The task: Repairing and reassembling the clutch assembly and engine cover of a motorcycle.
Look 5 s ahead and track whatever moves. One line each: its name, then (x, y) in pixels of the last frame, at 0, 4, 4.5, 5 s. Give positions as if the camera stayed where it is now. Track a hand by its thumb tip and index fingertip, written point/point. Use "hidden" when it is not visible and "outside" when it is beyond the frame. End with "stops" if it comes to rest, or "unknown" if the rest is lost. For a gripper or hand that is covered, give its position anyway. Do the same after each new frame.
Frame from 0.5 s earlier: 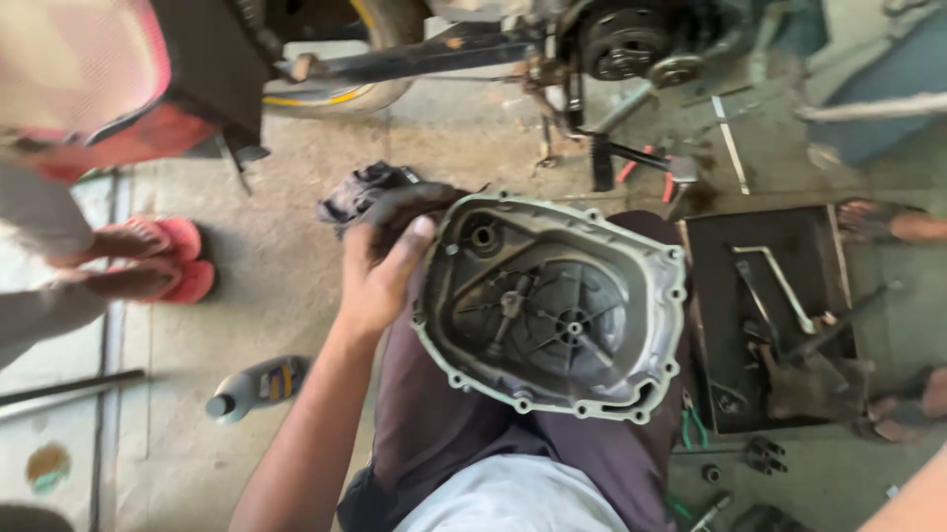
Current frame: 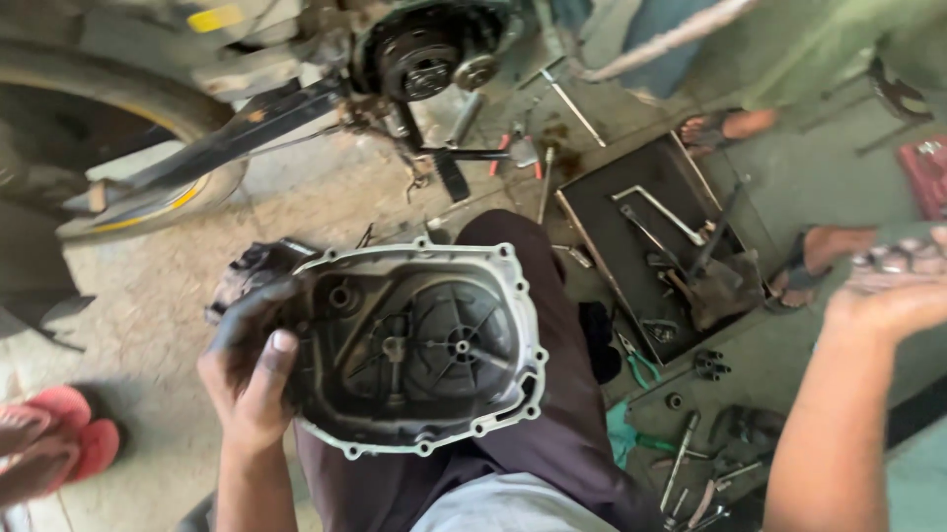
metal engine clutch cover: (419, 350) hidden (440, 374) (425, 375)
right hand: outside outside (887, 268)/(859, 282) (574, 361)/(541, 289)

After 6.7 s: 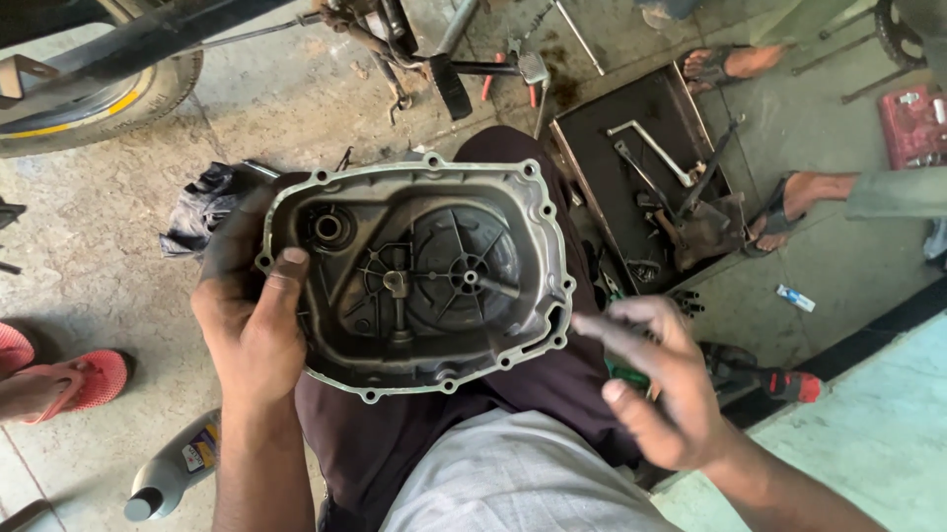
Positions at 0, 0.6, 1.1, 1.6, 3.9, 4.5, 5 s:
metal engine clutch cover: (420, 281) (421, 276) (427, 270) (427, 267) (393, 213) (398, 255) (391, 254)
left hand: (294, 255)/(267, 195) (297, 253)/(272, 197) (305, 251)/(277, 195) (307, 249)/(269, 201) (404, 277)/(389, 224) (296, 304)/(263, 251) (294, 307)/(265, 265)
right hand: (616, 394)/(588, 322) (575, 393)/(574, 317) (570, 372)/(575, 295) (520, 428)/(524, 350) outside (558, 288)/(545, 206) (515, 293)/(500, 208)

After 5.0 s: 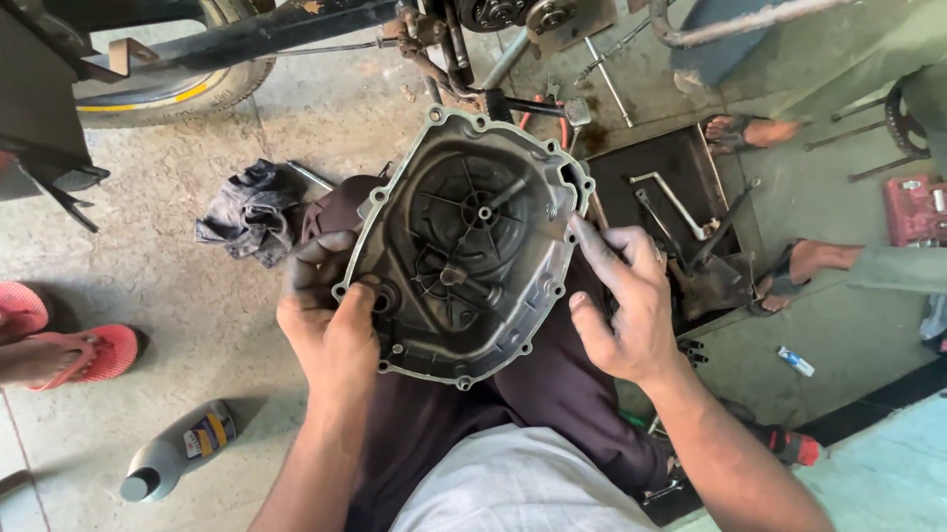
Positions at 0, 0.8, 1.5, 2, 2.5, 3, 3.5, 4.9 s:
metal engine clutch cover: (462, 248) (464, 243) (462, 236) (471, 233) (472, 230) (474, 237) (476, 229) (475, 218)
left hand: (364, 285)/(346, 241) (364, 282)/(346, 241) (366, 283)/(343, 242) (375, 283)/(352, 244) (379, 279)/(356, 243) (379, 286)/(355, 249) (381, 280)/(355, 244) (390, 272)/(365, 251)
right hand: (580, 299)/(582, 219) (586, 333)/(581, 251) (580, 355)/(575, 279) (573, 357)/(578, 268) (593, 361)/(584, 299) (605, 277)/(589, 204) (590, 353)/(582, 276) (576, 387)/(566, 312)

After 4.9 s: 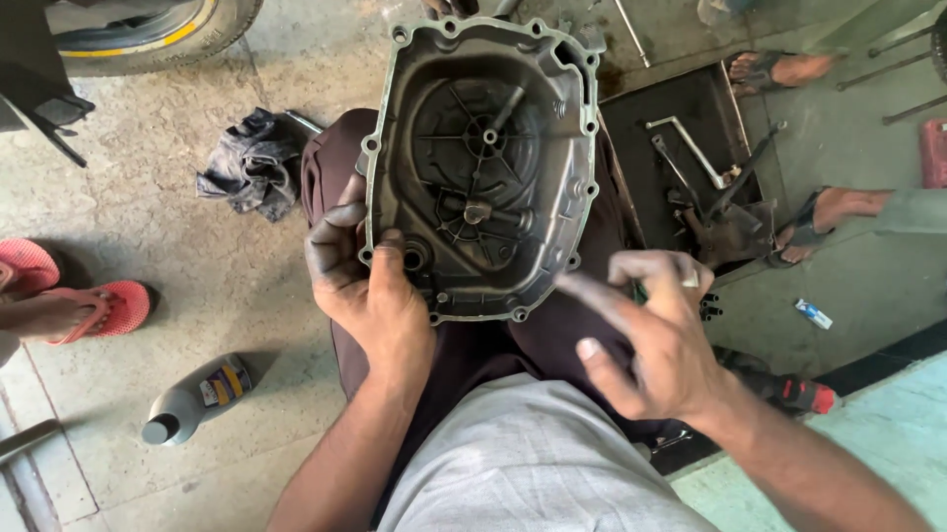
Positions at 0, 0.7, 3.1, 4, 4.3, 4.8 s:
metal engine clutch cover: (478, 174) (471, 165) (424, 240) (465, 212) (465, 206) (463, 202)
left hand: (392, 234)/(364, 213) (388, 232)/(366, 207) (337, 169)/(298, 120) (348, 130)/(336, 117) (352, 126)/(340, 113) (347, 124)/(331, 107)
right hand: (587, 347)/(575, 271) (551, 364)/(554, 295) outside (634, 270)/(606, 212) (643, 281)/(615, 230) (653, 290)/(631, 238)

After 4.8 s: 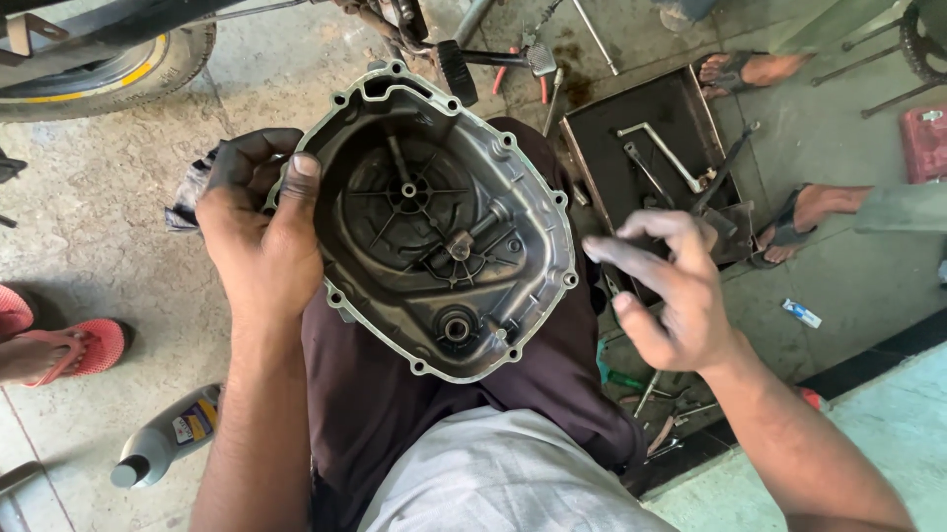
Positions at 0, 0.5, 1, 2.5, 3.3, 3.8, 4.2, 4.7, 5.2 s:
metal engine clutch cover: (429, 226) (440, 210) (438, 209) (431, 202) (439, 224) (442, 224) stops
left hand: (308, 161)/(293, 145) (312, 178)/(276, 186) (299, 195)/(279, 208) (288, 209)/(281, 199) (360, 319)/(329, 278) (367, 321)/(333, 281) (370, 321)/(336, 281) (374, 322)/(340, 281) (382, 324)/(344, 282)
right hand: (619, 303)/(594, 254) (586, 330)/(594, 260) (575, 319)/(589, 252) (587, 374)/(636, 291) (614, 285)/(606, 209) (615, 325)/(616, 266) (612, 307)/(631, 226) (598, 349)/(634, 263) (621, 332)/(661, 258)

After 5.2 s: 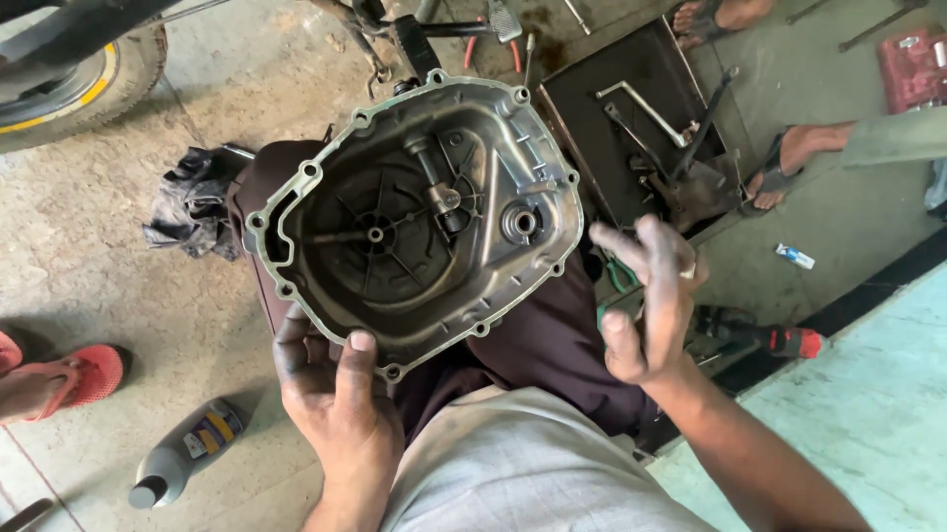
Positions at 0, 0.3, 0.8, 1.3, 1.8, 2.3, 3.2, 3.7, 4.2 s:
metal engine clutch cover: (417, 222) (422, 220) (425, 216) (435, 219) (449, 227) (432, 236) (420, 229) (350, 240) (315, 246)
left hand: (360, 336)/(315, 297) (370, 339)/(325, 300) (379, 340)/(331, 302) (387, 335)/(342, 299) (474, 383)/(456, 348) (484, 382)/(496, 374) (480, 378)/(487, 372) unknown
right hand: (608, 315)/(641, 233) (582, 350)/(600, 263) (518, 372)/(548, 285) (544, 357)/(565, 269) (621, 254)/(645, 127) (570, 274)/(561, 168) (577, 370)/(544, 299) (943, 125)/outside (899, 124)/(865, 92)

